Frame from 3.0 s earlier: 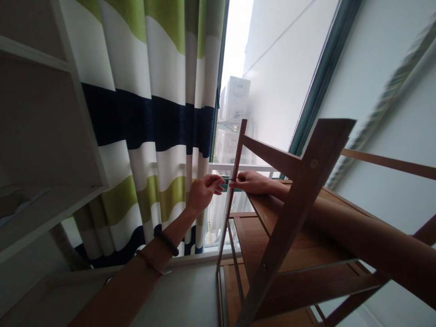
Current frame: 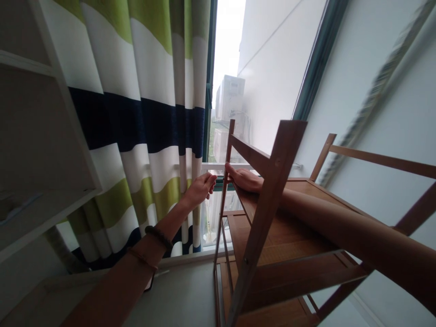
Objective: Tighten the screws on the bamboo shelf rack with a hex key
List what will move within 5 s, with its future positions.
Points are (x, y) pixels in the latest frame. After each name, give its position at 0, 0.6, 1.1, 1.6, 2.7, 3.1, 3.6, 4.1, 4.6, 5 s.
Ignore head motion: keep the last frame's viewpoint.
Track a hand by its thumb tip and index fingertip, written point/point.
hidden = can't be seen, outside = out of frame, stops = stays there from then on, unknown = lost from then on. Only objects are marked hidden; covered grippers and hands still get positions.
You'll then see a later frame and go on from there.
small black L-shaped hex key: (219, 179) (220, 183) (221, 186) (218, 186) (222, 190) (220, 188) stops
right hand: (225, 166)/(230, 186) (225, 168)/(227, 182) (222, 173)/(227, 190) (222, 171)/(229, 189) (223, 172)/(230, 189) (223, 175)/(229, 189) (222, 178)/(228, 188) (222, 176)/(228, 188) (223, 171)/(231, 189) (224, 172)/(231, 189)

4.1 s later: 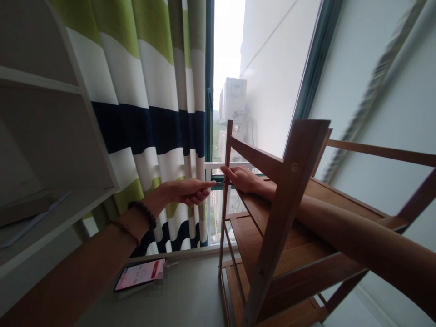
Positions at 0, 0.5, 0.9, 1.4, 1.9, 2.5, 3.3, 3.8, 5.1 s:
left hand: (216, 183)/(203, 193) (218, 186)/(214, 191) (218, 181)/(217, 190) (218, 185)/(216, 190) (214, 182)/(215, 184) (207, 183)/(213, 182) (211, 181)/(212, 179) (213, 191)/(216, 185) (217, 184)/(216, 189)

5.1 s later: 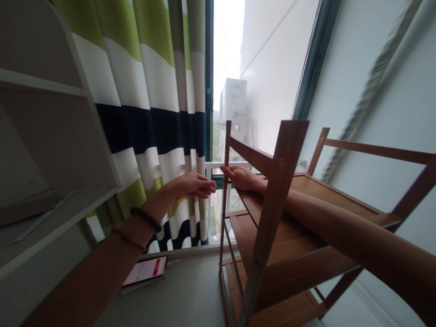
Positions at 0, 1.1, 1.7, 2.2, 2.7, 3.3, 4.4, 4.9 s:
small black L-shaped hex key: (217, 183) (221, 179) (221, 181) (220, 182) (219, 213) outside (257, 185) (243, 173)
left hand: (217, 183)/(216, 187) (223, 182)/(223, 183) (223, 182)/(224, 182) (224, 189)/(226, 185) (217, 217)/(219, 213) outside (220, 194)/(216, 184) unknown
right hand: (221, 172)/(227, 182) (221, 173)/(228, 182) (222, 171)/(226, 183) (219, 174)/(226, 183) (251, 195)/(253, 189) outside (266, 189)/(265, 196) unknown

